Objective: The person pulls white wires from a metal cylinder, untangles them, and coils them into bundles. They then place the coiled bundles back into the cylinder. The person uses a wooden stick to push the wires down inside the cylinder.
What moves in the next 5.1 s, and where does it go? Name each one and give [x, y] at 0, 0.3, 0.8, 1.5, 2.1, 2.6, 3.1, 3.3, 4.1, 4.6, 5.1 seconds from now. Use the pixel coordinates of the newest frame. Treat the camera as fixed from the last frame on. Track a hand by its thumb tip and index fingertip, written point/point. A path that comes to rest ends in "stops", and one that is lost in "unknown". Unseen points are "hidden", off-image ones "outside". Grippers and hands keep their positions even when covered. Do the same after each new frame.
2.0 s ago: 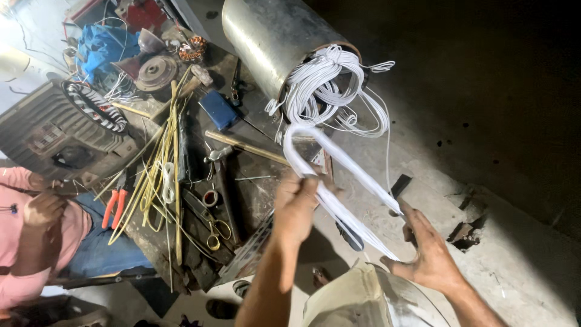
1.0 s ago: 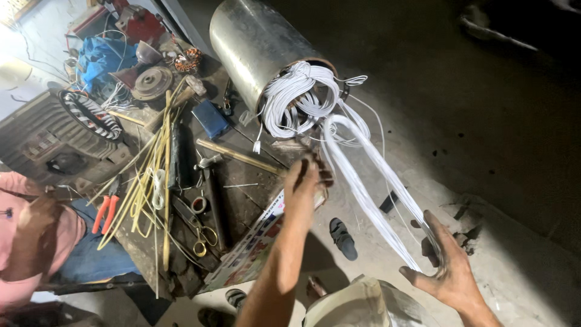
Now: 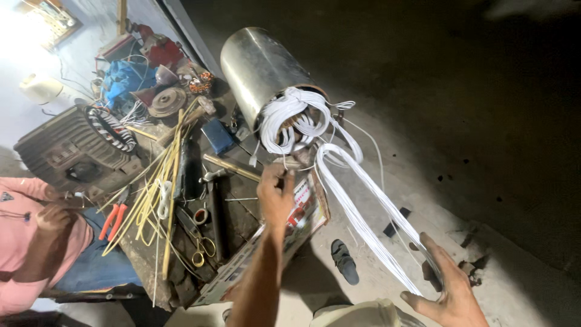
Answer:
long looped coil of white wire: [377, 218] [347, 200] [322, 197] [339, 187] [341, 192] [340, 189] [343, 186] [344, 176] [344, 177] [343, 163] [348, 162]
left hand: [290, 173]/[284, 172] [301, 180]/[305, 174] [295, 171]/[303, 166] [325, 206]/[335, 204] [311, 206]/[328, 209] [310, 193]/[305, 185] [332, 192]/[301, 170] [331, 180]/[300, 161] [342, 198]/[311, 173] [341, 181]/[321, 161] [348, 172]/[310, 155]
right hand: [404, 296]/[425, 237] [368, 268]/[393, 212] [343, 225]/[361, 189] [352, 181]/[348, 164] [359, 185]/[343, 181] [319, 171]/[309, 155] [301, 160]/[295, 138] [302, 159]/[295, 137] [302, 147]/[291, 135] [304, 158]/[295, 133] [312, 167]/[303, 144]

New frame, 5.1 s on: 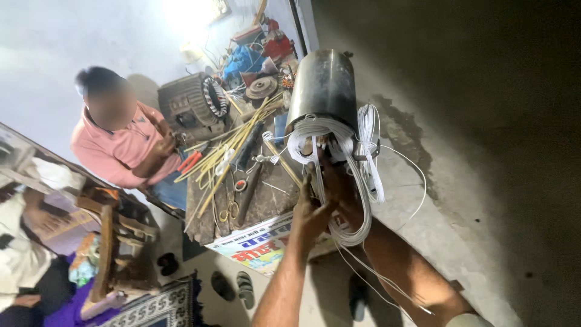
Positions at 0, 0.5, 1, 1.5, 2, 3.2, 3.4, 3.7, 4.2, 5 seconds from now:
long looped coil of white wire: [343, 193] [331, 196] [327, 203] [335, 201] [339, 208] [338, 210] [342, 211] [337, 208] [332, 207] [333, 198]
left hand: [335, 201]/[311, 171] [328, 165]/[316, 158] [310, 174]/[314, 164] [317, 190]/[319, 175] [322, 176]/[313, 160] [320, 185]/[316, 173] [322, 186]/[318, 175] [322, 186]/[318, 178] [315, 186]/[313, 168] [320, 183]/[324, 182]
right hand: [307, 182]/[312, 159] [308, 184]/[313, 162] [301, 190]/[305, 166] [300, 185]/[305, 162] [308, 182]/[310, 163] [316, 191]/[317, 177] [319, 194]/[321, 180] [314, 190]/[316, 176] [303, 187]/[306, 165] [308, 179]/[311, 166]

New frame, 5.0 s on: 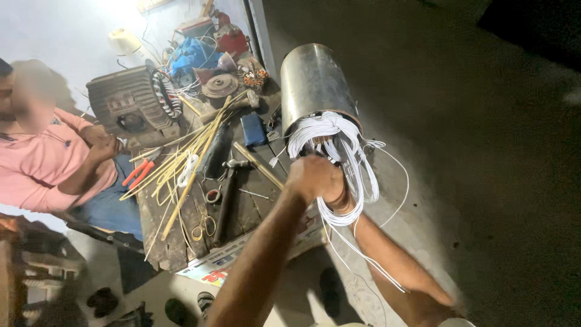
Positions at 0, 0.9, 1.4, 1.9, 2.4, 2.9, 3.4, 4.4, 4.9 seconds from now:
long looped coil of white wire: [342, 195] [339, 189] [330, 179] [327, 174] [324, 173] [323, 163] [319, 155] [317, 146] [317, 146]
left hand: [328, 181]/[331, 180] [327, 191]/[327, 180] [319, 185]/[331, 176] [316, 175]/[322, 170] [303, 182]/[305, 176] [308, 172]/[308, 170] [306, 170]/[308, 160] [317, 199]/[318, 196] [314, 169]/[323, 173]
right hand: [313, 179]/[313, 165] [310, 189]/[315, 166] [309, 186]/[310, 168] [316, 188]/[314, 172] [348, 193]/[351, 177] [335, 184]/[332, 165] [326, 175]/[320, 164] [339, 196]/[340, 186] [381, 189]/[367, 185]

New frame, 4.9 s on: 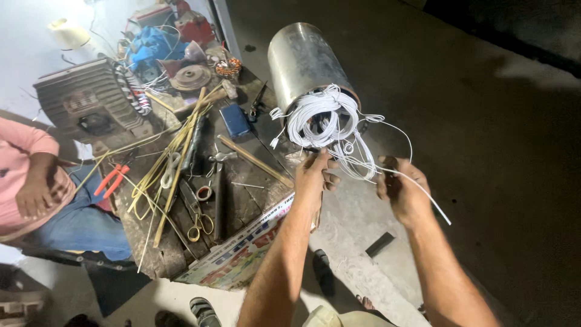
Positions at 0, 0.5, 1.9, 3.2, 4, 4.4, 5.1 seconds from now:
left hand: [324, 153]/[330, 156] [327, 161]/[334, 159] [308, 158]/[312, 163] [309, 159]/[307, 135] [292, 196]/[289, 188] [242, 209]/[240, 207] [265, 219]/[263, 219]
right hand: [395, 166]/[379, 164] [415, 175]/[404, 179] [324, 231]/[322, 228] [331, 141]/[322, 134] [335, 165]/[337, 153] [298, 232]/[297, 229] [334, 126]/[340, 114]

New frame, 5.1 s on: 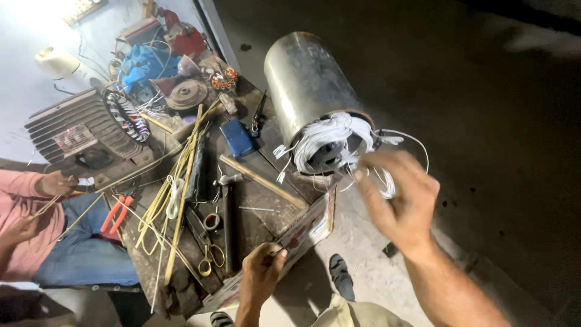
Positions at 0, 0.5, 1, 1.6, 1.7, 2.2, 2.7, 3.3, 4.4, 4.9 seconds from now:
long looped coil of white wire: [334, 155] [334, 155] [334, 155] [334, 155] [334, 155] [334, 155] [334, 155] [334, 155] [301, 178] [302, 187]
metal cylinder with white windings: [313, 91] [315, 90] [321, 93] [323, 91] [317, 93] [320, 104] [314, 115] [308, 113] [303, 116] [303, 116]
left hand: [283, 253]/[281, 252] [315, 169]/[272, 136] [296, 159]/[283, 118] [293, 158]/[283, 117] [292, 171]/[284, 126] [250, 97]/[238, 89] [246, 127]/[238, 125] [291, 209]/[277, 173] [294, 209]/[295, 207] [289, 221]/[292, 223]
right hand: [356, 174]/[361, 159] [360, 151]/[372, 109] [347, 164]/[366, 128] [345, 163]/[368, 131] [353, 160]/[374, 125] [413, 121]/[413, 92] [428, 182]/[446, 173] [362, 261]/[369, 253] [302, 206]/[310, 181] [307, 209]/[315, 180]

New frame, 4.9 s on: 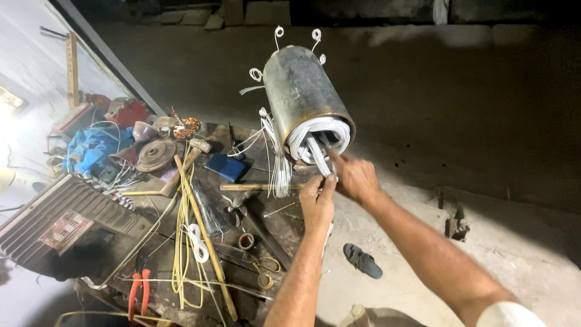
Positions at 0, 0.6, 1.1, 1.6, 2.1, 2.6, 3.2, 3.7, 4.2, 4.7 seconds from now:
long looped coil of white wire: [320, 158] [324, 156] [327, 155] [322, 158] [325, 157] [326, 158] [323, 147] [330, 142] [331, 130] hidden
left hand: [334, 177]/[334, 180] [331, 169]/[332, 178] [329, 168]/[337, 174] [326, 173]/[329, 168] [339, 173]/[334, 166] [341, 173]/[335, 169] [337, 157]/[329, 163] [340, 154]/[331, 156] [340, 165]/[333, 169] [238, 291]/[234, 291]
right hand: [334, 171]/[330, 145] [339, 171]/[338, 145] [330, 167]/[337, 156] [328, 164]/[334, 144] [334, 165]/[335, 145] [339, 167]/[338, 144] [343, 162]/[341, 149] [357, 155]/[344, 136] [338, 156]/[341, 127] [361, 266]/[357, 252]

